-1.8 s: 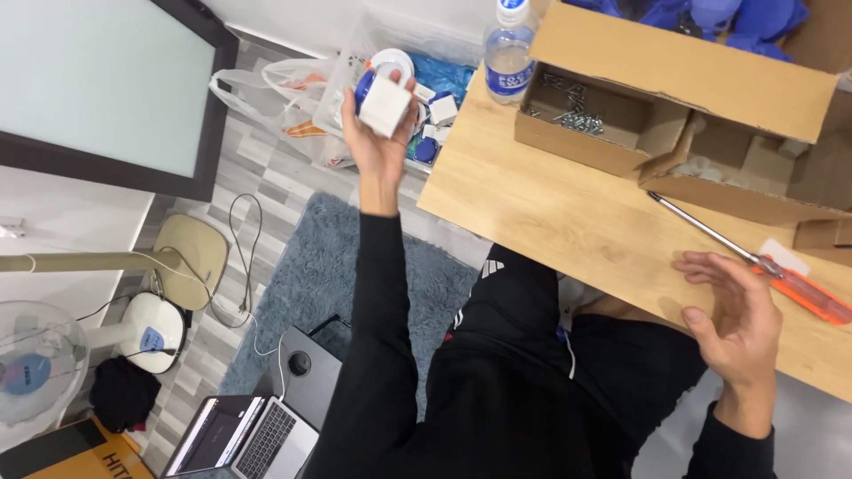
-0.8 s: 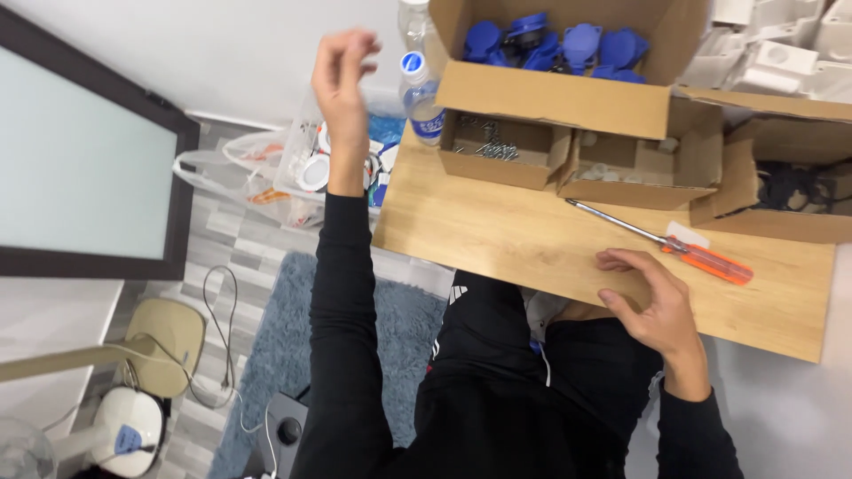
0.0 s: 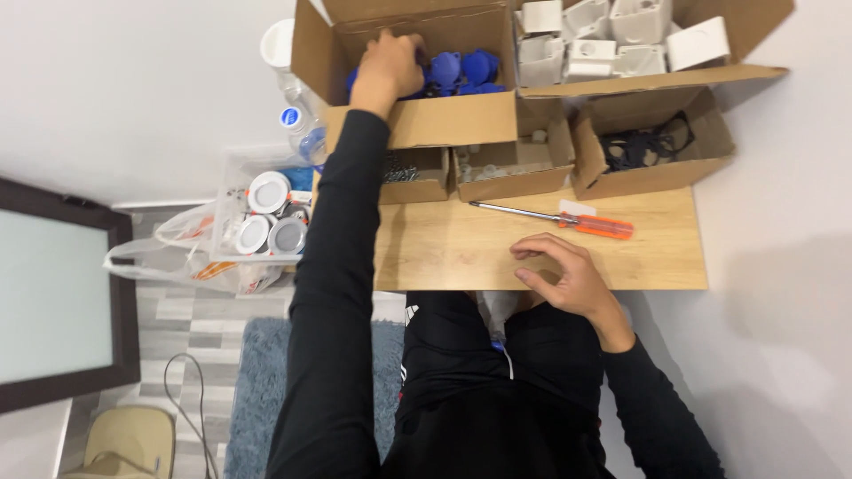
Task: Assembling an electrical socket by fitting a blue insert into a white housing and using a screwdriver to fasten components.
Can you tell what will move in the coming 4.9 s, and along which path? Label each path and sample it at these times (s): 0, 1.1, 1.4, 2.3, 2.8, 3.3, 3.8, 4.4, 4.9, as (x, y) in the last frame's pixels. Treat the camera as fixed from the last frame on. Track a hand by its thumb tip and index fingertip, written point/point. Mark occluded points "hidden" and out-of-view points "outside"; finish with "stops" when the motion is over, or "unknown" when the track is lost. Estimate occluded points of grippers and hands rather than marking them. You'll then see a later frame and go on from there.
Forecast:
blue socket insert with lid: hidden (508, 255) (506, 253) (507, 274) stops
black rubber gasket: hidden hidden hidden (673, 152) (601, 216) (521, 263) (514, 262) stops
left hand: (410, 68)/(420, 57) (531, 285)/(534, 255) (524, 276)/(528, 243) (511, 299)/(507, 268) (520, 296)/(495, 247) (503, 281)/(511, 277) (500, 273)/(507, 269) stops
right hand: (518, 276)/(515, 252) (628, 159)/(644, 138) (662, 161)/(667, 145) (679, 135)/(681, 125) (614, 228)/(625, 212) (529, 278)/(525, 285) (536, 262)/(531, 264) (534, 263)/(527, 266) (523, 264)/(521, 259)

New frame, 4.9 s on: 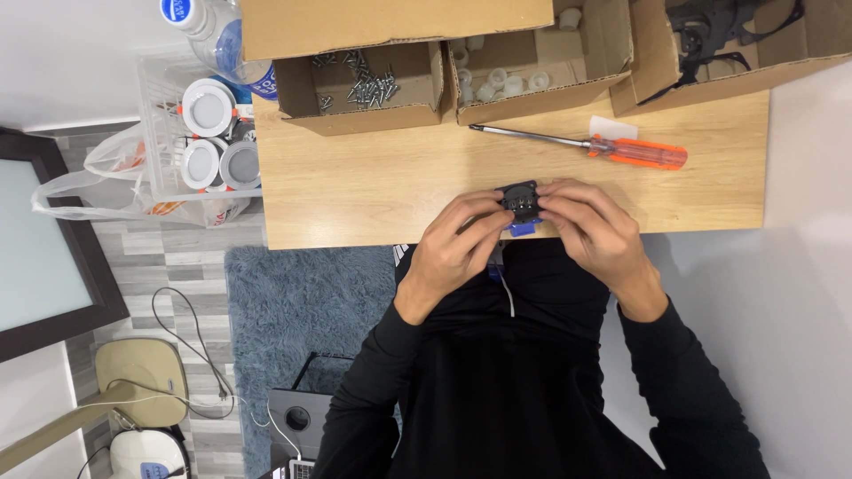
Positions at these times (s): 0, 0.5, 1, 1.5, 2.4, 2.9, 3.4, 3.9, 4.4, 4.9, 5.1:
blue socket insert with lid: (520, 208) (522, 209) (520, 208) (524, 205) (506, 206) (497, 209) (485, 208) (436, 212) (492, 215) (525, 204) (526, 204)
black rubber gasket: (519, 201) (522, 203) (520, 208) (524, 205) (506, 206) (497, 209) (485, 208) (442, 211) hidden hidden hidden
white socket housing: hidden hidden hidden hidden hidden hidden hidden (544, 197) (523, 210) stops
left hand: (506, 217)/(517, 211) (507, 218)/(511, 212) (504, 224)/(508, 219) (525, 248)/(508, 193) (512, 243)/(492, 174) (507, 238)/(486, 180) (497, 244)/(460, 183) (449, 247)/(422, 180) (510, 248)/(490, 186) (535, 233)/(537, 192) (536, 234)/(536, 192)
right hand: (539, 200)/(538, 195) (536, 210)/(537, 205) (539, 218)/(535, 215) (544, 221)/(543, 219) unknown

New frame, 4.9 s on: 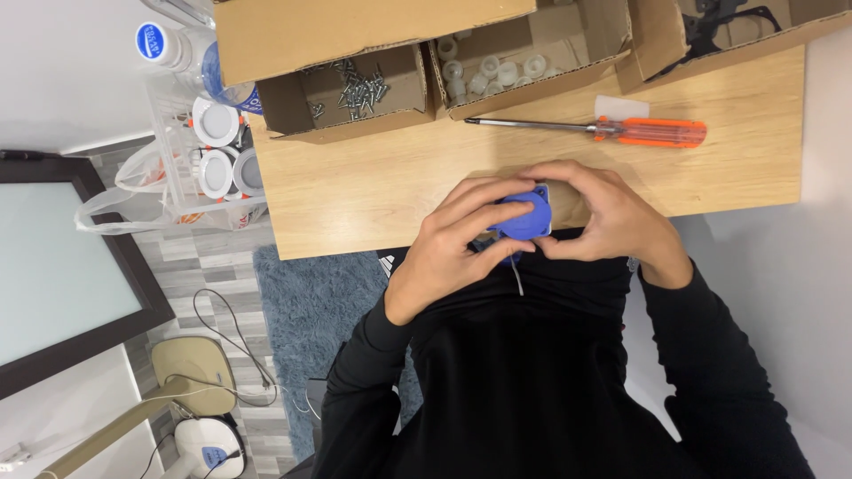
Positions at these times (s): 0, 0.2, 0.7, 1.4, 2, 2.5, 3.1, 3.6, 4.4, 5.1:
blue socket insert with lid: (524, 214) (526, 213) (523, 212) (525, 213) (524, 216) (522, 210) (519, 226) (512, 230) (519, 264) (517, 268)
white socket housing: (535, 213) (535, 212) (531, 212) (520, 218) (513, 222) (514, 216) (512, 228) (508, 231) (518, 244) (516, 241)
small white plastic cable gland: hidden hidden hidden hidden hidden (502, 32) (608, 188) (555, 234) stops
left hand: (537, 243)/(535, 202) (540, 243)/(535, 201) (541, 238)/(532, 203) (534, 247)/(534, 210) (515, 247)/(530, 208) (541, 240)/(523, 201) (532, 265)/(517, 209) (530, 250)/(511, 204) (543, 271)/(516, 243) (534, 274)/(512, 251)
right hand: (539, 238)/(528, 172) (540, 236)/(526, 170) (540, 241)/(525, 168) (498, 73)/(472, 51) (483, 48)/(477, 32) (513, 41)/(493, 23) (610, 207)/(619, 192) (555, 241)/(562, 227) (556, 247)/(559, 228) (557, 259)/(556, 227)

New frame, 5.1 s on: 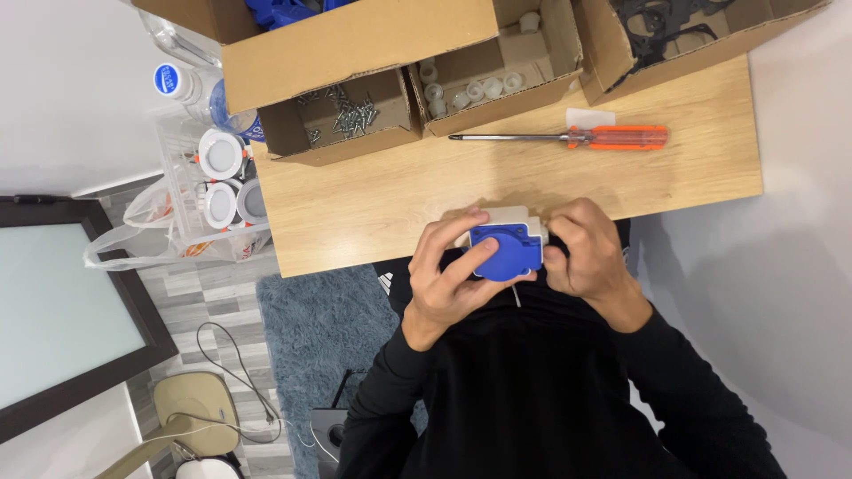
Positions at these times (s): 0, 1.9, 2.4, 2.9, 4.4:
blue socket insert with lid: (505, 253) (481, 204) stops
white socket housing: (503, 230) (480, 203) stops
orange-handled screwdriver: (564, 137) (564, 137) (564, 137) (570, 130) (373, 89)
right hand: (544, 248)/(542, 221) (594, 142)/(622, 116) (596, 142)/(626, 116) (598, 142)/(611, 114) (428, 90)/(434, 53)

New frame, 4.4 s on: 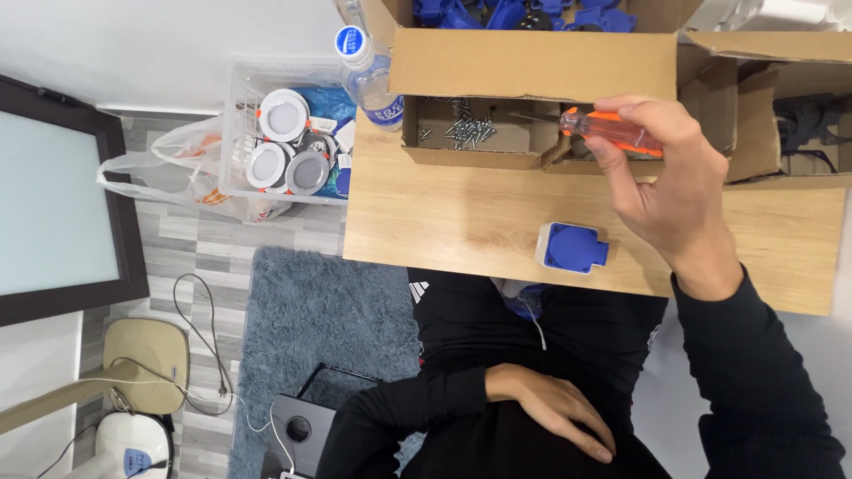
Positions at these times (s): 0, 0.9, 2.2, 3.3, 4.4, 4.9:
blue socket insert with lid: (575, 247) (575, 247) (575, 247) (579, 263) stops
white socket housing: (559, 246) (559, 246) (559, 246) (557, 266) stops
orange-handled screwdriver: (583, 125) (747, 224) (747, 291) (782, 296) (724, 275) (734, 291)
small metal screw: hidden (550, 150) (555, 249) (626, 286) (637, 284) (646, 290)
left hand: (595, 452)/(606, 455) (571, 338)/(574, 329) (556, 264)/(559, 244) (555, 294)/(598, 256) (575, 304)/(597, 259) (576, 305)/(597, 259)
right hand: (589, 137)/(630, 111) (819, 265)/outside (851, 321)/outside outside (663, 266)/(780, 204) (732, 308)/(779, 238)

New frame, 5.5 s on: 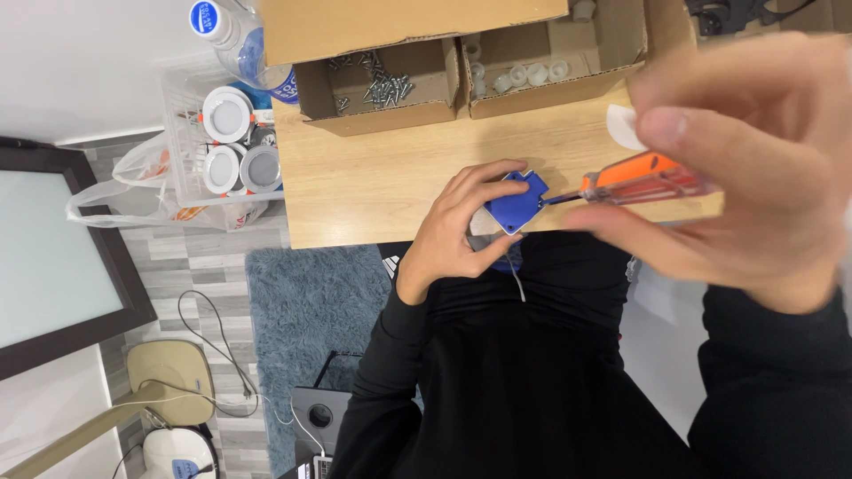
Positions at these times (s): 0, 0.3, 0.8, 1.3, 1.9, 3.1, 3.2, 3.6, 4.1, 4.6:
orange-handled screwdriver: (619, 185) (628, 187) (632, 181) (632, 189) (634, 191) (611, 199) (623, 186) (616, 199) (599, 197) (598, 216)
right hand: (577, 201)/(644, 122) (652, 207)/(662, 127) (571, 163)/(693, 93) (674, 207)/(686, 121) (575, 164)/(694, 143) (597, 254)/(625, 142) (656, 218)/(630, 127) (596, 221)/(616, 149) (595, 221)/(586, 150) (557, 207)/(577, 175)

